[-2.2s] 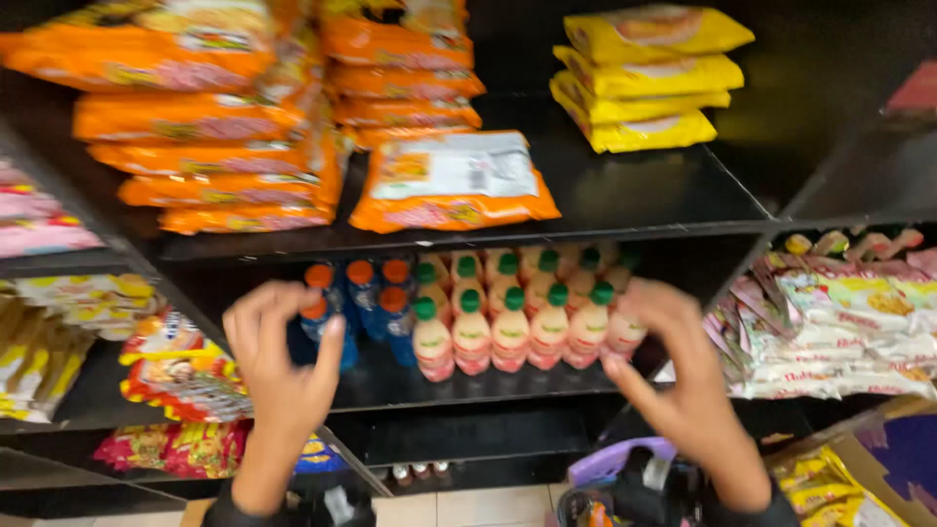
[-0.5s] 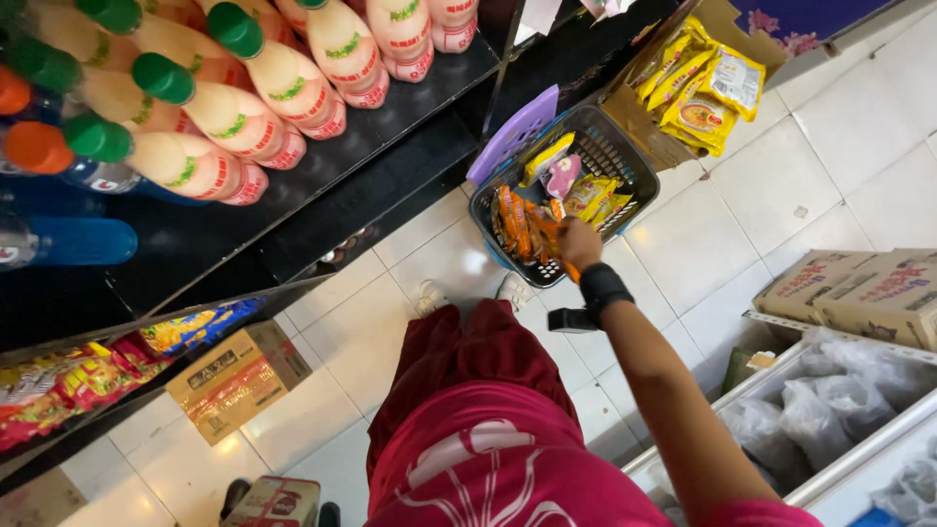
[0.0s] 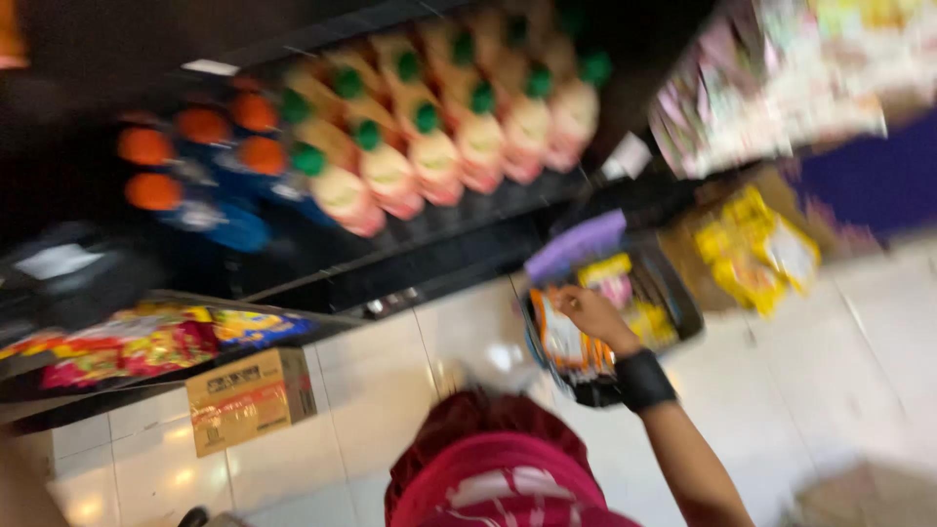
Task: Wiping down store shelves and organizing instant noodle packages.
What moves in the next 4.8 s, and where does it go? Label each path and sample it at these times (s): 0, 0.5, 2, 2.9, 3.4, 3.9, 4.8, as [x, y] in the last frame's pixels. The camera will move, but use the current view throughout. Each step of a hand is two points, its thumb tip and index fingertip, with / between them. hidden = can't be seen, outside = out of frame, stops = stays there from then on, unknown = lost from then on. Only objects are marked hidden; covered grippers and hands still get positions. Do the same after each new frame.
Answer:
single orange noodle packet: [564, 329] [521, 385] [521, 385] [521, 385] hidden hidden hidden
bunch of orange and purple noodle packets: hidden outside [430, 64] [698, 199] [684, 273] [712, 308] [630, 288]
bunch of orange and cream noodle packets: outside outside outside outside [416, 297] [546, 290] [591, 258]
right hand: [555, 305]/[556, 298] [163, 176]/outside [739, 55]/outside [749, 212]/[698, 137] [778, 274]/[738, 235] [755, 340]/[710, 325] [562, 334]/[589, 309]

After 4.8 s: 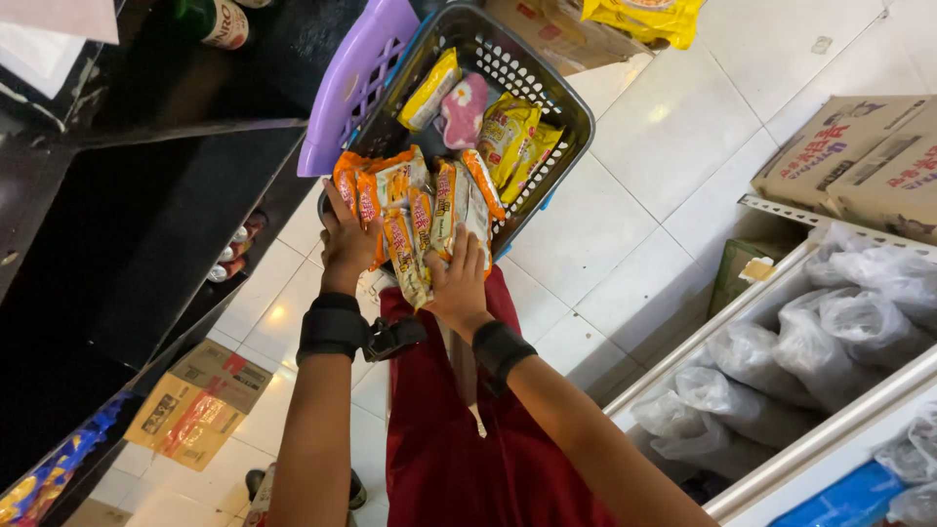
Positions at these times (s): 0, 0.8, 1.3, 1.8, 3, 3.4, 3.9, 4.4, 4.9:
bunch of orange and purple noodle packets: [444, 227] [374, 400] stops
bunch of orange and cream noodle packets: [378, 193] [389, 195] outside stops
yellow cheese ramen packet: [429, 89] [429, 89] [429, 89] [448, 137] [406, 247] [354, 271] [282, 334] [236, 357] [170, 375]
pink flowered cloth: [463, 111] [463, 111] [473, 167] [465, 168] [436, 260] [406, 180] [261, 259] [228, 204] [334, 254]
left hand: [382, 219]/[321, 180] [409, 266]/[379, 226] [446, 180]/[429, 167] [448, 168]/[432, 137] [404, 303]/[405, 256] [322, 362]/[323, 321] [240, 440]/[228, 376] [170, 483]/[158, 431] outside/[19, 459]
right hand: [415, 293]/[429, 249] [497, 235]/[514, 199] [482, 164]/[484, 138] [465, 167]/[455, 154] [430, 322]/[420, 263] [351, 271]/[367, 186] [174, 404]/[106, 365] [124, 350]/[113, 273] [185, 307]/[121, 326]

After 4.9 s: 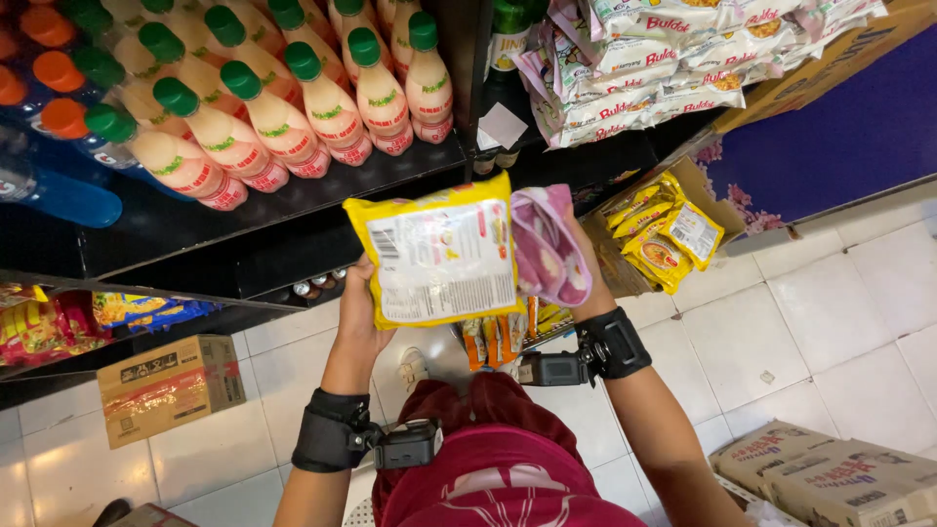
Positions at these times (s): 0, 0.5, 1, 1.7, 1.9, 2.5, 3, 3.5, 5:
yellow cheese ramen packet: [436, 256] [394, 250] [468, 268] [434, 225] [445, 219] [432, 194] [462, 269] [506, 279] [457, 212]
pink flowered cloth: [549, 244] [582, 240] [561, 237] [536, 238] [543, 238] [541, 231] [581, 236] [579, 176] [538, 251]
left hand: [375, 267]/[398, 236] [335, 259]/[354, 240] [402, 248]/[422, 234] [368, 230]/[386, 205] [380, 223]/[390, 226] [443, 259]/[419, 197] [414, 274]/[459, 232] [461, 285]/[504, 264] [415, 239]/[447, 202]
right hand: [568, 203]/[521, 203] [604, 227]/[571, 213] [557, 239]/[538, 201] [509, 251]/[527, 186] [501, 252]/[518, 202] [569, 214]/[526, 186] [590, 210]/[541, 199] [610, 202]/[567, 203] [538, 207]/[535, 190]

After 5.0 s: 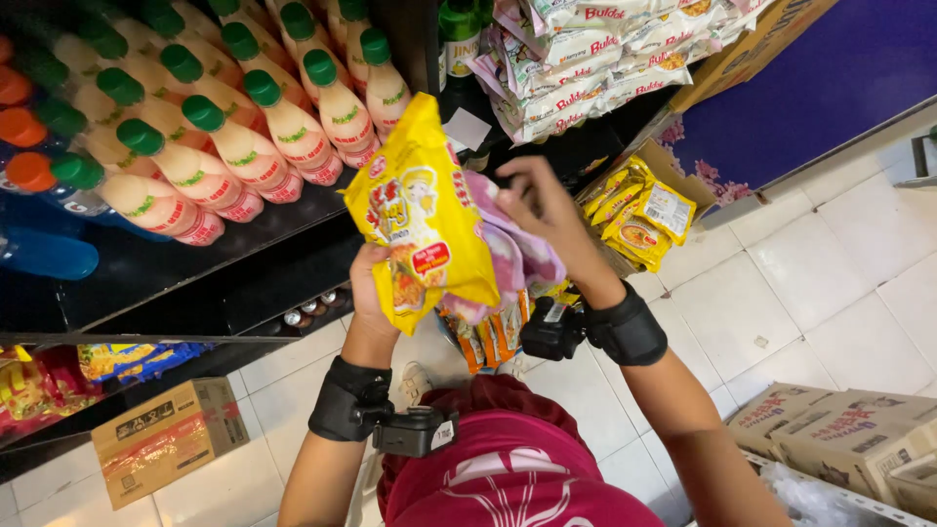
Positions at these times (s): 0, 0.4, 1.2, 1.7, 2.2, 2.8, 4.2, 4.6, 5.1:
yellow cheese ramen packet: [422, 217] [393, 207] [375, 217] [391, 222] [391, 211] [377, 211] [349, 227] [360, 221] [356, 238]
pink flowered cloth: [505, 246] [469, 190] [459, 235] [479, 232] [473, 204] [473, 236] [445, 213] [416, 202] [423, 212]
left hand: [384, 248]/[412, 209] [362, 248]/[382, 200] [346, 250]/[380, 209] [360, 258]/[390, 215] [364, 260]/[380, 210] [347, 250]/[369, 208] [321, 265]/[348, 225] [329, 262]/[360, 222] [324, 280]/[351, 234]
right hand: [497, 202]/[494, 187] [467, 276]/[471, 235] [500, 214]/[508, 213] [499, 227]/[499, 209] [482, 260]/[482, 216] [512, 219]/[538, 164] [482, 221]/[494, 209] [430, 262]/[416, 229] [429, 253]/[426, 190]

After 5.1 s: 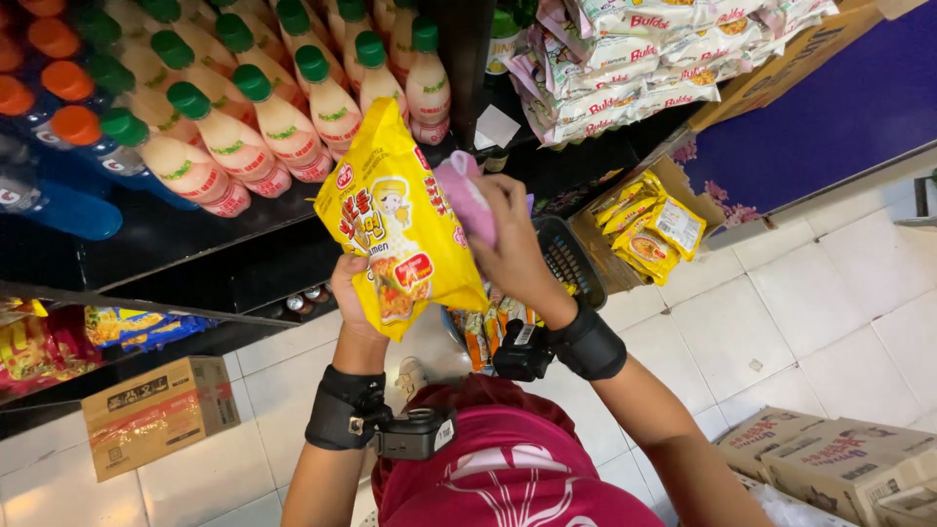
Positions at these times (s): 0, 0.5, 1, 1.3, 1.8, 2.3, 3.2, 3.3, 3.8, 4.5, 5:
yellow cheese ramen packet: [395, 220] [382, 230] [321, 228] [340, 225] [363, 256] [395, 227] [339, 223] [339, 224] [353, 181] [315, 172] [278, 128]
pink flowered cloth: [467, 198] [407, 210] [318, 231] [267, 256] [409, 191] [424, 162] [346, 171] [350, 176] [319, 246] [376, 230] [386, 207]
left hand: [361, 259]/[389, 215] [390, 265]/[394, 220] [283, 244]/[325, 217] [288, 253]/[325, 230] [286, 242]/[334, 229] [373, 212]/[336, 169] [282, 204]/[335, 179] [280, 205]/[335, 181] [279, 189]/[345, 176] [230, 164]/[294, 132] [234, 152]/[284, 114]
right hand: [468, 239]/[473, 176] [432, 257]/[419, 191] [328, 277]/[297, 235] [288, 281]/[270, 227] [416, 216]/[419, 181] [399, 236]/[425, 149] [372, 237]/[341, 195] [379, 242]/[343, 209] [328, 274]/[313, 220] [373, 265]/[370, 217] [364, 252]/[356, 205]

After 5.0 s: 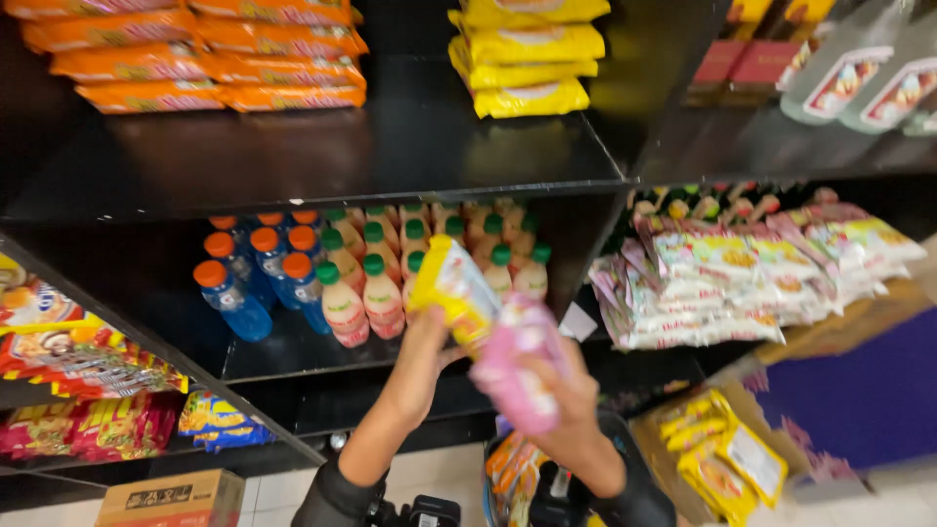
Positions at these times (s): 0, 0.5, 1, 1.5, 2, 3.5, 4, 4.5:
yellow cheese ramen packet: [454, 293] [554, 93] outside outside outside outside hidden hidden
pink flowered cloth: [520, 363] [696, 160] outside outside outside [575, 108] [674, 136] [782, 404]
left hand: [428, 304]/[455, 284] [509, 172]/[494, 39] outside outside outside outside unknown
right hand: [489, 394]/[504, 357] [657, 175]/[664, 125] outside outside outside [594, 102]/[576, 103] [700, 171]/[645, 123] [810, 447]/[766, 379]

